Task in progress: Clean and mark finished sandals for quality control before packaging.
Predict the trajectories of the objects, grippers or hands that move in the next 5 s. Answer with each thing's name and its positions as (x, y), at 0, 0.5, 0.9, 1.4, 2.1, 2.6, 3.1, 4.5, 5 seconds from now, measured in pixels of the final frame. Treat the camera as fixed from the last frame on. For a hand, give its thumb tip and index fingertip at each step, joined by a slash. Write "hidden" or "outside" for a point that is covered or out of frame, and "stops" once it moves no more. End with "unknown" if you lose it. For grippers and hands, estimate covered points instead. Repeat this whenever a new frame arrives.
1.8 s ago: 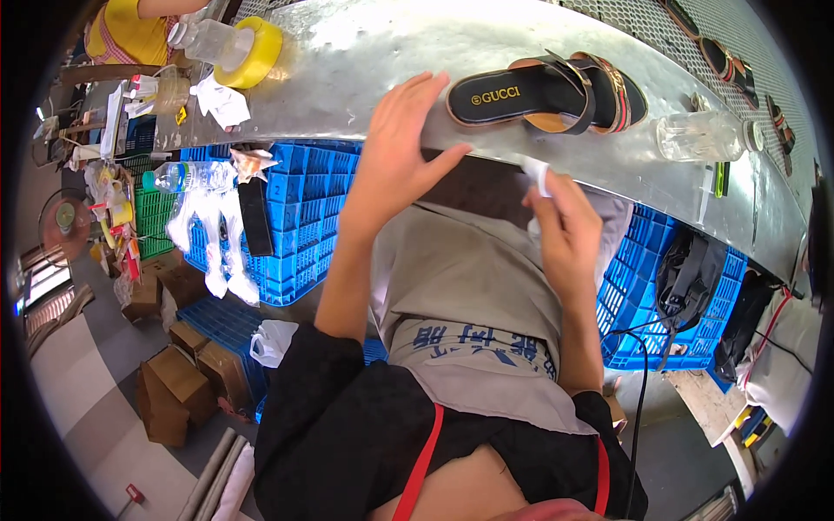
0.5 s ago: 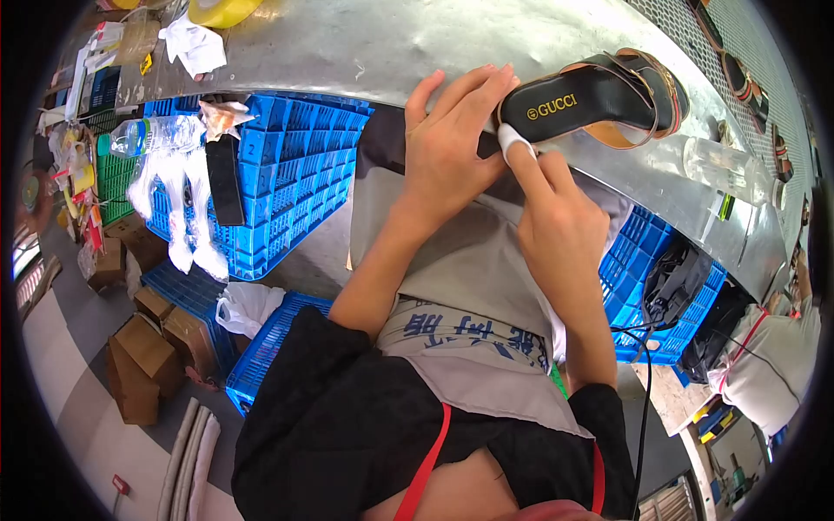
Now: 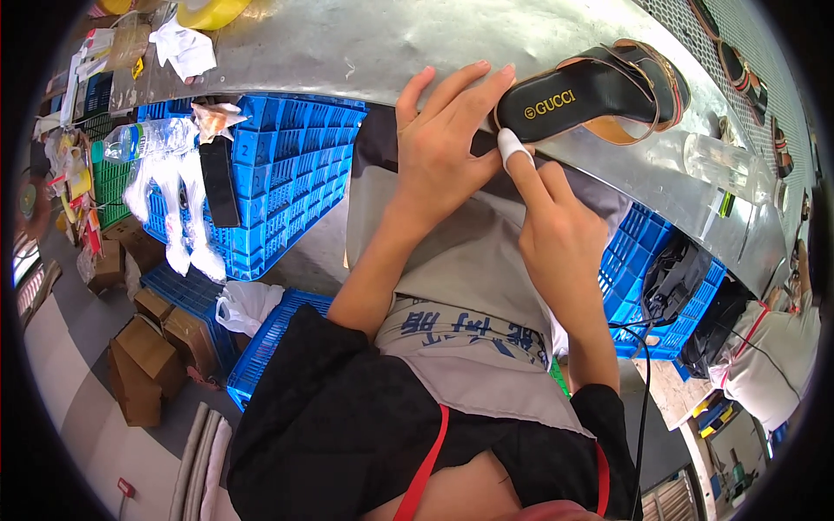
black Gucci sandal with buckle and striped strap: (592, 96) (583, 95) (629, 191) (585, 283) (556, 301) (539, 295) (530, 304) (557, 66) (544, 56)
white wiping cloth: (512, 145) (542, 140) (664, 305) (673, 286) (643, 263) (618, 239) (621, 257) (638, 216) (634, 144)
left hand: (517, 137)/(511, 75) (516, 144)/(502, 72) (570, 273)/outside (625, 112)/(662, 141) (631, 262)/(642, 227) (608, 254)/(621, 216) (602, 266)/(620, 233) outside (243, 146)/(217, 137)
right hand: (531, 193)/(507, 139) (553, 187)/(538, 149) (682, 331)/(698, 282) (666, 291)/(683, 248) (627, 286)/(641, 261) (606, 274)/(614, 241) (614, 288)/(615, 259) (639, 231)/(646, 199) (643, 148)/(640, 120)

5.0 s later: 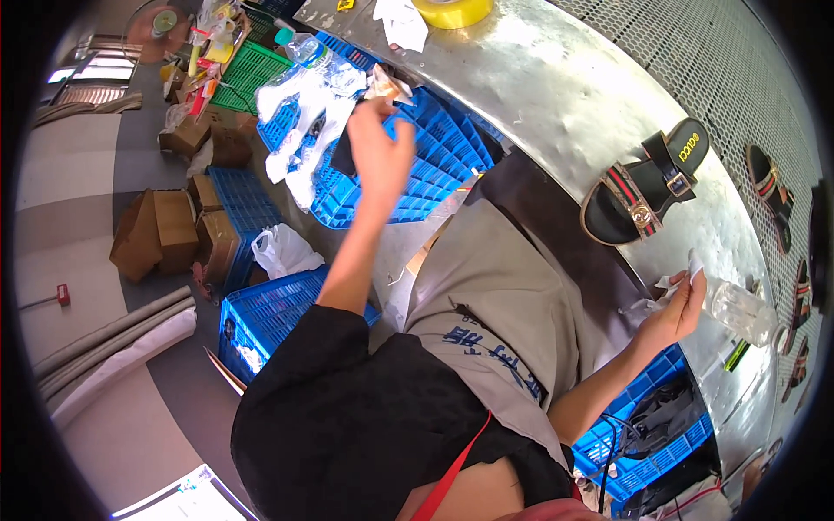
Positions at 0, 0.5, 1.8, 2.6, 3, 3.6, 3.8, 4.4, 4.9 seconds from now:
white wiping cloth: (680, 276) (677, 282) (617, 223) (616, 226) (618, 226) (619, 226) (613, 244) (610, 236) (618, 216)
left hand: (404, 121)/(389, 101) (381, 122)/(355, 107) (582, 239)/(606, 201) (581, 239)/(603, 201) (581, 243)/(602, 205) (580, 243)/(592, 218) (579, 240)/(590, 216) (574, 238)/(588, 220) (574, 234)/(592, 217)
right hand: (686, 282)/(692, 259) (680, 286)/(688, 266) (609, 263)/(614, 230) (606, 265)/(615, 236) (612, 266)/(615, 232) (610, 267)/(618, 228) (607, 284)/(614, 245) (604, 275)/(610, 236) (608, 254)/(616, 218)

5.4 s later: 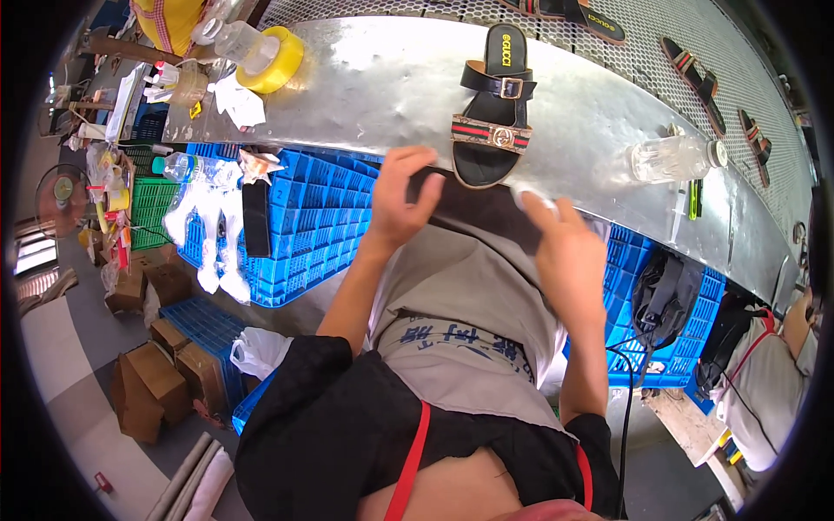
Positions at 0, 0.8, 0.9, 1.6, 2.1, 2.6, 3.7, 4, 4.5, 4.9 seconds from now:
black Gucci sandal with buckle and striped strap: (495, 108) (498, 110) (499, 107) (518, 30) outside outside outside outside outside outside
white wiping cloth: (532, 199) (498, 183) (501, 170) (565, 284) (735, 197) (715, 166) (700, 206) (728, 186) (729, 185) (638, 199)
clear plastic solvent bottle: (674, 159) (674, 159) (674, 159) (674, 159) (674, 159) (670, 162) (693, 166) (684, 172) stops
left hand: (436, 176)/(436, 160) (483, 189)/(475, 119) (481, 190)/(473, 117) (519, 80)/(517, 13) (516, 26)/(510, 16) (518, 27)/(510, 23) (521, 27)/(512, 20) (520, 26)/(512, 20) (518, 27)/(511, 22) outside
right hand: (549, 229)/(532, 195) (523, 204)/(507, 177) (513, 201)/(502, 168) (573, 278)/(560, 277) (722, 196)/(741, 180) (700, 153)/(716, 156) (740, 188)/(732, 185) (720, 167)/(731, 170) (715, 167)/(735, 162) (622, 190)/(645, 177)

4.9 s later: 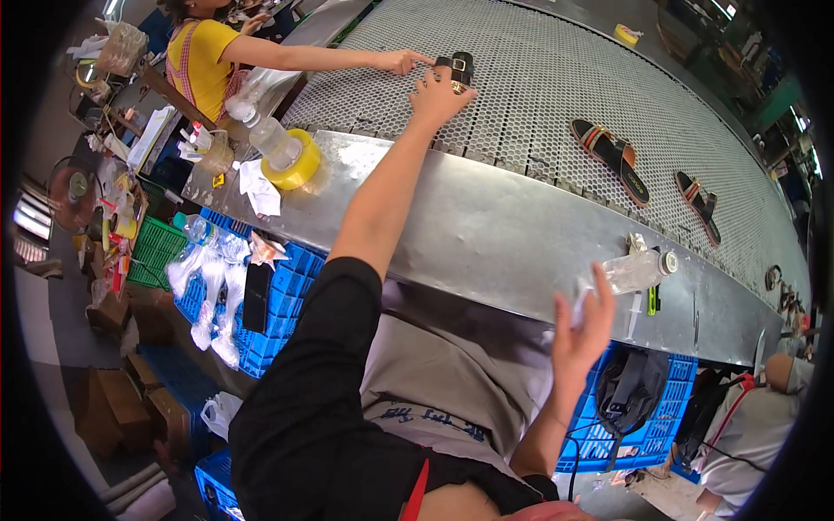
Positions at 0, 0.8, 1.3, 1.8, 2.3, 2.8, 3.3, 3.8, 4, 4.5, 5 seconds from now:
black Gucci sandal with buckle and striped strap: (453, 74) (477, 142) (493, 272) (498, 286) (432, 300) (431, 284) (422, 353) (412, 371) (417, 365) (426, 366) (427, 367)
white wiping cloth: (581, 300) (568, 277) (611, 256) (588, 332) (553, 321) (526, 334) (476, 362) (459, 420) (465, 437) (466, 426) (493, 387)
left hand: (465, 99)/(450, 82) (417, 195)/(434, 196) (406, 258)/(439, 270) (392, 178)/(413, 197) (461, 169)/(462, 208) (434, 161)/(439, 196) (442, 225)/(444, 264) (427, 245)/(426, 281) (441, 238)/(440, 279) (459, 237)/(458, 279) (457, 236)/(457, 279)
right hand: (567, 294)/(587, 281) (553, 270)/(567, 257) (578, 251)/(624, 224) (548, 324)/(604, 316) (563, 305)/(573, 277) (548, 294)/(539, 258) (478, 377)/(466, 355) (469, 424)/(452, 413) (468, 443)/(456, 435) (478, 430)/(460, 420) (474, 412)/(485, 371)

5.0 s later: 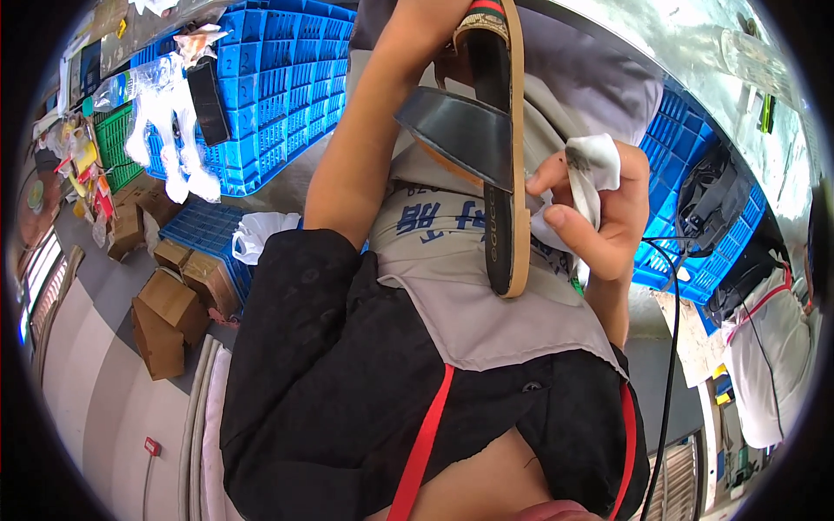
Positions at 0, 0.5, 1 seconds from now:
black Gucci sandal with buckle and striped strap: (485, 143) (480, 146) (464, 125)
white wiping cloth: (589, 169) (570, 247) (611, 207)
right hand: (553, 211)/(576, 138) (547, 250)/(539, 227) (619, 230)/(615, 158)

